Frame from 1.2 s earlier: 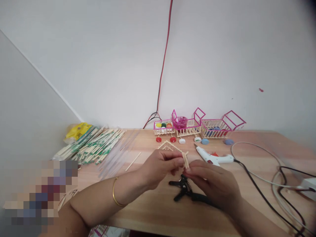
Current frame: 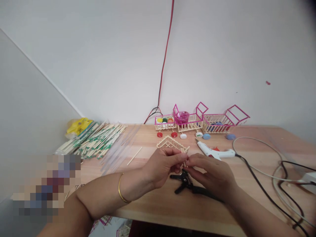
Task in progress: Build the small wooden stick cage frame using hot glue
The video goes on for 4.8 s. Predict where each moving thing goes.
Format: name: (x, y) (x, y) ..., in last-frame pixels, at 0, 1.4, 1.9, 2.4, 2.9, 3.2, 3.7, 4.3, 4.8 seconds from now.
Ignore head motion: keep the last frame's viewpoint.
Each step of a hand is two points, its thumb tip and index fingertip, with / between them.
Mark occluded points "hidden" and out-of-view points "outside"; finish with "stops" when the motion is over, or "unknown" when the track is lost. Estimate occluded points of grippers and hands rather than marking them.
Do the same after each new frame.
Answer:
black cutting pliers: (187, 182) (188, 182) (218, 171) (197, 161) (194, 159) (190, 155) (185, 151) (185, 164) (208, 153)
short wooden stick: (186, 158) (178, 147) (180, 149) hidden hidden hidden hidden hidden (167, 153)
short wooden stick: (184, 159) (177, 147) (179, 149) hidden hidden hidden hidden hidden (166, 153)
left hand: (190, 155)/(185, 161) (183, 148)/(183, 152) (184, 152)/(184, 156) (190, 163)/(191, 165) (185, 162)/(190, 165) (184, 156)/(186, 157) (178, 152)/(172, 151) (172, 167)/(168, 163) (171, 158)/(168, 157)
right hand: (188, 167)/(186, 165) (211, 205)/(189, 164) (229, 189)/(209, 162) (210, 176)/(192, 150) (203, 172)/(188, 152) (197, 165)/(185, 147) (188, 160)/(179, 144) (190, 167)/(182, 157) (196, 160)/(193, 150)

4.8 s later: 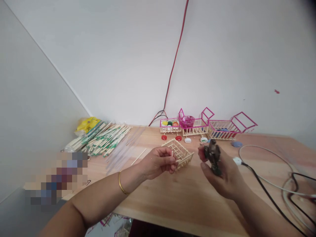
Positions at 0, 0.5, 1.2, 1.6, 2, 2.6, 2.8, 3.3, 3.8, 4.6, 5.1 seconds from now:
black cutting pliers: (214, 157) (190, 161) (185, 196) (181, 184) (181, 182) (182, 186) stops
unpainted wooden stick cage frame: (178, 153) (178, 153) (178, 153) (176, 149) (174, 146) stops
short wooden stick: (172, 155) (171, 150) (168, 144) (159, 139) (163, 141) (180, 166) (180, 166) (180, 164) (180, 165) (181, 166) (185, 167)
short wooden stick: (172, 155) (169, 149) (166, 142) (157, 135) (161, 138) (177, 159) (178, 161) (178, 161) (178, 163) (180, 165) (184, 166)
left hand: (177, 160)/(174, 159) (179, 162)/(178, 161) (169, 145)/(171, 141) (161, 138)/(160, 136) (167, 143)/(166, 141) (182, 163)/(180, 164) (184, 165)/(182, 164) (185, 168)/(180, 164) (185, 170)/(179, 164) (185, 173)/(180, 156) (186, 173)/(185, 162)
right hand: (202, 163)/(199, 154) (198, 172)/(189, 158) (197, 205)/(184, 192) (192, 194)/(181, 180) (188, 198)/(176, 174) (184, 173)/(181, 167) (184, 173)/(182, 168) (183, 172)/(183, 170) (182, 173)/(183, 171) (185, 169)/(184, 169) (183, 167)/(186, 171)

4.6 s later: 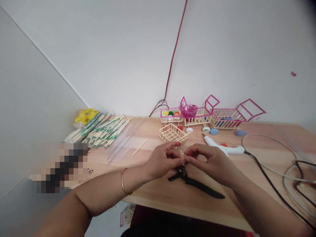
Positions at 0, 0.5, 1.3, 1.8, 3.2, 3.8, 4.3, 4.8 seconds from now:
black cutting pliers: (183, 174) (183, 174) (183, 174) (183, 174) (183, 175) (194, 151) (191, 155) (190, 156)
short wooden stick: (183, 156) (187, 157) (183, 152) (184, 154) (176, 144) (178, 147) hidden hidden
short wooden stick: (181, 155) (186, 156) (181, 152) (182, 154) (175, 144) (177, 147) hidden hidden
left hand: (187, 163)/(182, 146) (188, 163)/(186, 152) (188, 157)/(186, 159) (189, 159)/(188, 161) (178, 145)/(178, 149) (181, 152)/(181, 156) (182, 156)/(185, 160) (182, 156)/(184, 163)
right hand: (186, 159)/(185, 159) (184, 156)/(187, 161) (182, 165)/(183, 151) (184, 166)/(184, 153) (203, 188)/(192, 172) (207, 166)/(189, 141) (207, 169)/(187, 144) (200, 167)/(185, 146)

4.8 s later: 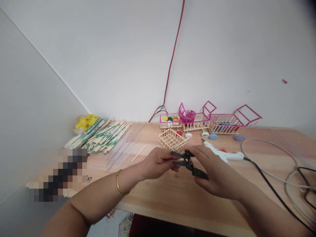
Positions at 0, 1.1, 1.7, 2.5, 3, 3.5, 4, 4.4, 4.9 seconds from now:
black cutting pliers: (189, 162) (187, 177) (194, 178) stops
short wooden stick: hidden (172, 147) (183, 167) (184, 167) (186, 161) (182, 163) (183, 165) (182, 166) hidden
short wooden stick: hidden (171, 147) (177, 159) (180, 165) (176, 166) (177, 163) hidden hidden hidden
left hand: (181, 161)/(183, 169) (173, 149)/(173, 151) (185, 165)/(179, 163) (183, 168)/(186, 168) (182, 166)/(176, 168) (181, 165)/(183, 164) (180, 164)/(180, 166) (181, 165)/(176, 168) (181, 162)/(171, 151)
right hand: (199, 173)/(184, 151) (202, 185)/(191, 178) (185, 166)/(187, 168) (186, 169)/(189, 174) (188, 161)/(189, 165) (185, 166)/(185, 170) (183, 168)/(185, 170) (183, 170)/(183, 171) unknown

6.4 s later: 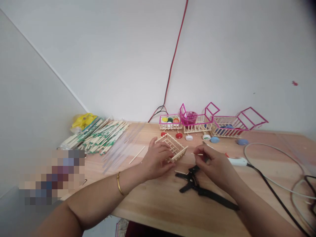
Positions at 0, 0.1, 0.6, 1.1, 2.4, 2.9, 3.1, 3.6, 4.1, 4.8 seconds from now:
unpainted wooden stick cage frame: (170, 148) (171, 147) (178, 151) (173, 145) (173, 148) (173, 149) (174, 150) (172, 147) (170, 137) (171, 145)
short wooden stick: (199, 155) (200, 155) hidden hidden hidden hidden hidden hidden hidden (196, 147)
left hand: (176, 164)/(174, 158) (175, 163)/(173, 159) (176, 167)/(180, 168) (175, 161)/(177, 158) (163, 141)/(164, 136) (161, 143)/(165, 138) (169, 153)/(170, 140) (176, 163)/(171, 158) (165, 144)/(166, 143) (174, 160)/(173, 151)
right hand: (197, 157)/(196, 156) (198, 158)/(195, 157) (196, 155)/(191, 150) (193, 158)/(187, 150) (189, 154)/(187, 156) (190, 154)/(186, 153) (189, 155)/(185, 155) (188, 156)/(184, 154) (191, 152)/(185, 150) (199, 147)/(193, 144)

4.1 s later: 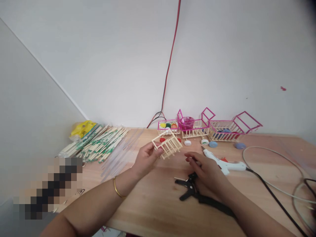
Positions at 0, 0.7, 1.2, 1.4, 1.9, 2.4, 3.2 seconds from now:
white hot glue gun: (222, 165) (222, 165) (222, 165) (222, 165) (222, 165) (219, 164) (212, 161)
unpainted wooden stick cage frame: (167, 144) (169, 152) stops
short wooden stick: hidden (194, 153) (194, 157) (187, 160) (179, 153) (179, 155) (170, 143)
left hand: (163, 150)/(164, 149) (173, 166)/(172, 157) (175, 159)/(178, 154) (188, 167)/(188, 163) (176, 156)/(179, 155) (176, 158)/(179, 158) (174, 147)/(173, 148)
right hand: (190, 158)/(184, 156) (197, 153)/(191, 150) (197, 158)/(193, 153) (195, 163)/(187, 159) (221, 146)/(217, 140) (222, 169)/(214, 161) (204, 168)/(208, 167)

